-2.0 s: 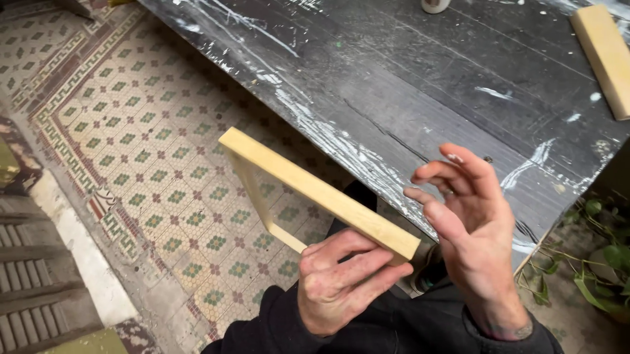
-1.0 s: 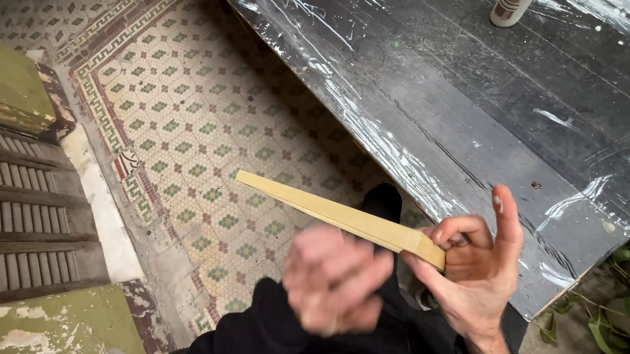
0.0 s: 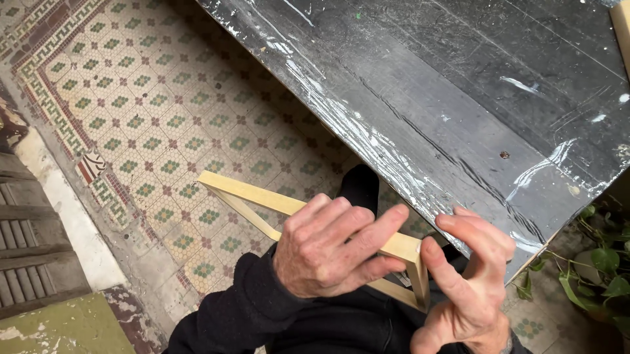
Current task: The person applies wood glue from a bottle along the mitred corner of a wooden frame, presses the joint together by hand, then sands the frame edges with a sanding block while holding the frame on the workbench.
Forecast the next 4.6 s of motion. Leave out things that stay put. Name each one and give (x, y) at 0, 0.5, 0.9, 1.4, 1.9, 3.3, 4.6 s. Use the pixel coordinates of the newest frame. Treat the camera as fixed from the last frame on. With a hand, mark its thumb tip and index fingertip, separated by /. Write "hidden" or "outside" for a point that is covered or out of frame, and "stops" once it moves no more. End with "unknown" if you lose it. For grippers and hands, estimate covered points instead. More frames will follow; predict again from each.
light wooden rectangular frame: (313, 228) (325, 233) (327, 233) (327, 238) (328, 237) (334, 248) (337, 248)
left hand: (407, 266)/(405, 206) (414, 283)/(415, 223) (410, 282)/(414, 223) (412, 283)/(416, 222) (413, 286)/(416, 228) (415, 291)/(417, 234) (415, 291)/(421, 234)
right hand: (414, 342)/(424, 243) outside/(432, 246) (495, 353)/(451, 276) (426, 349)/(442, 253) outside/(469, 255) (444, 290)/(495, 216) (453, 315)/(532, 251)

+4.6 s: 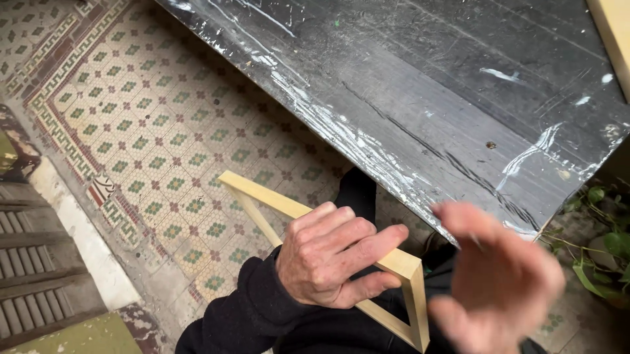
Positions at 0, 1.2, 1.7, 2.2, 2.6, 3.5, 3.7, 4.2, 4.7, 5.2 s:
light wooden rectangular frame: (323, 248) (326, 247) (328, 246) (312, 232) (302, 190) (289, 199) (292, 198) (322, 202) (330, 206) (336, 206)
left hand: (402, 282)/(401, 226) (401, 277)/(398, 224) (405, 282)/(402, 229) (349, 232)/(356, 202) (351, 242)/(344, 226) (372, 240)/(365, 228) (374, 239)/(366, 230) (385, 256)/(380, 238) (384, 264)/(376, 246) (386, 263)/(378, 248)
right hand: (436, 302)/(503, 232) (429, 256)/(437, 169) (431, 255)/(441, 169) (466, 271)/(462, 190) (399, 290)/(431, 223) (408, 325)/(462, 248) (419, 328)/(471, 255) (392, 254)/(471, 162) (410, 239)/(462, 152) (413, 237)/(466, 161)

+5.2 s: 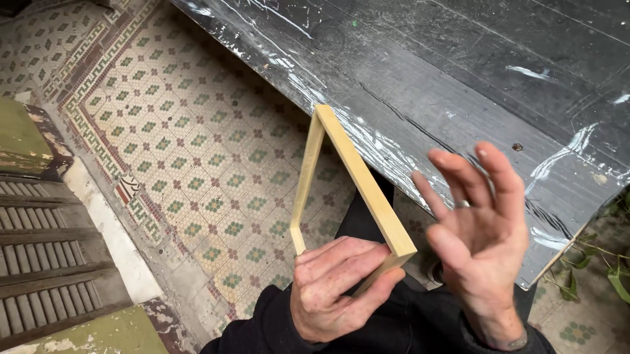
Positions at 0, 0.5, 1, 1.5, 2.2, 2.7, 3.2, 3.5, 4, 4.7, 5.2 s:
light wooden rectangular frame: (346, 206) (339, 201) (338, 197) (294, 176) (271, 202) (291, 216) (294, 259) (294, 255) (305, 258) (307, 257) (308, 252)
left hand: (397, 266)/(389, 250) (396, 255)/(388, 242) (396, 257)/(388, 239) (282, 216)/(272, 193) (422, 273)/(420, 266) (358, 294)/(359, 289) (385, 263)/(352, 219) (389, 261)/(356, 220) (396, 262)/(369, 219) (400, 266)/(371, 222) (404, 269)/(373, 222)
right hand: (426, 240)/(484, 161) (405, 311)/(472, 271) (392, 318)/(458, 268) (426, 275)/(482, 223) (288, 214)/(302, 111) (356, 234)/(404, 161) (392, 291)/(492, 237) (426, 316)/(535, 237) outside/(518, 290) (474, 348)/(440, 226) (511, 342)/(440, 226)

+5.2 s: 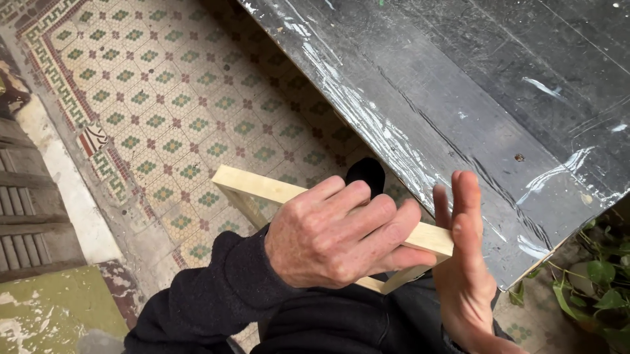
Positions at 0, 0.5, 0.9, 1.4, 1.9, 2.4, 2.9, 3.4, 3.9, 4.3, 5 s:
light wooden rectangular frame: (330, 226) (330, 229) (338, 229) (339, 227) (344, 233) (295, 204) (324, 194) (273, 180) (265, 170) (277, 169) (260, 158)
left hand: (431, 256)/(408, 204) (428, 256)/(407, 204) (433, 271)/(418, 219) (431, 266)/(418, 214) (427, 269)/(417, 214) (313, 194)/(314, 170) (360, 271)/(347, 257) (398, 261)/(379, 268) (401, 267)/(383, 266) (407, 259)/(388, 264) (308, 222)/(291, 216)
right hand: (522, 340)/(461, 221) (501, 317)/(465, 239) outside/(455, 242) (507, 315)/(464, 280) (482, 312)/(454, 261) outside/(471, 224) (436, 284)/(411, 230) (419, 309)/(416, 259) (493, 336)/(437, 246) (463, 341)/(420, 264) (469, 312)/(453, 234)

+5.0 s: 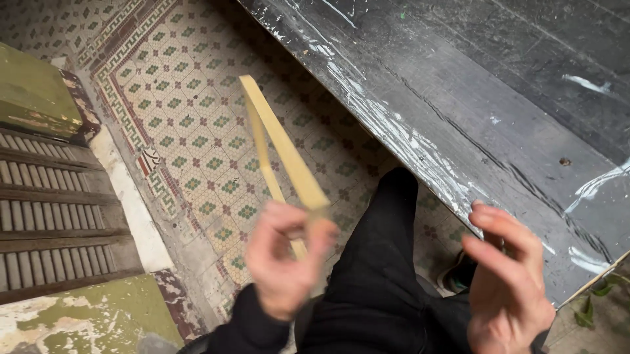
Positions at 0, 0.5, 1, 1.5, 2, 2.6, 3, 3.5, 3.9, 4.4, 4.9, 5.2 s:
light wooden rectangular frame: (283, 167) (255, 201) (322, 205) (348, 220) (360, 238) (299, 200) (300, 192) (301, 190) (308, 194) stops
left hand: (328, 226)/(312, 220) (339, 241)/(325, 226) (407, 321)/(419, 297) (350, 235)/(354, 197) (347, 243)/(360, 228) (387, 258)/(381, 245) (389, 256)/(386, 245) (394, 260)/(390, 248) (398, 263)/(395, 253) stops
right hand: (482, 315)/(469, 239) (425, 257)/(454, 193) (339, 230)/(380, 153) (382, 260)/(449, 180) (383, 257)/(445, 196) (407, 291)/(419, 250) (436, 304)/(449, 250) (423, 321)/(423, 276) (418, 309)/(431, 261) (442, 317)/(438, 255) (418, 322)/(424, 278) (413, 327)/(423, 281)

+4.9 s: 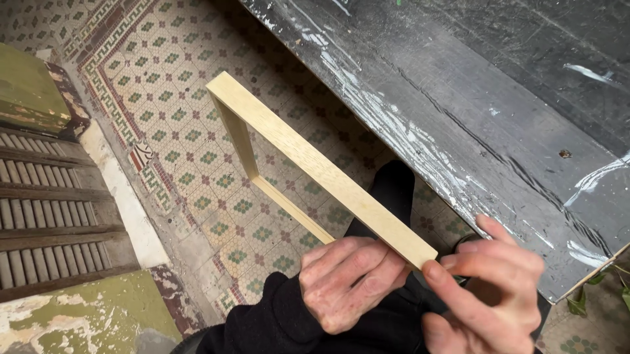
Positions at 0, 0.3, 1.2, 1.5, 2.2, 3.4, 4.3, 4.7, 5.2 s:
light wooden rectangular frame: (313, 189) (311, 190) (315, 186) (316, 179) hidden (559, 157) stops
right hand: (428, 317)/(433, 271) (423, 323)/(432, 274) (432, 316)/(479, 266) (422, 327)/(499, 291) (428, 260)/(429, 229) (391, 310)/(413, 229) (343, 298)/(370, 224) (341, 300)/(392, 208) (361, 292)/(401, 207)

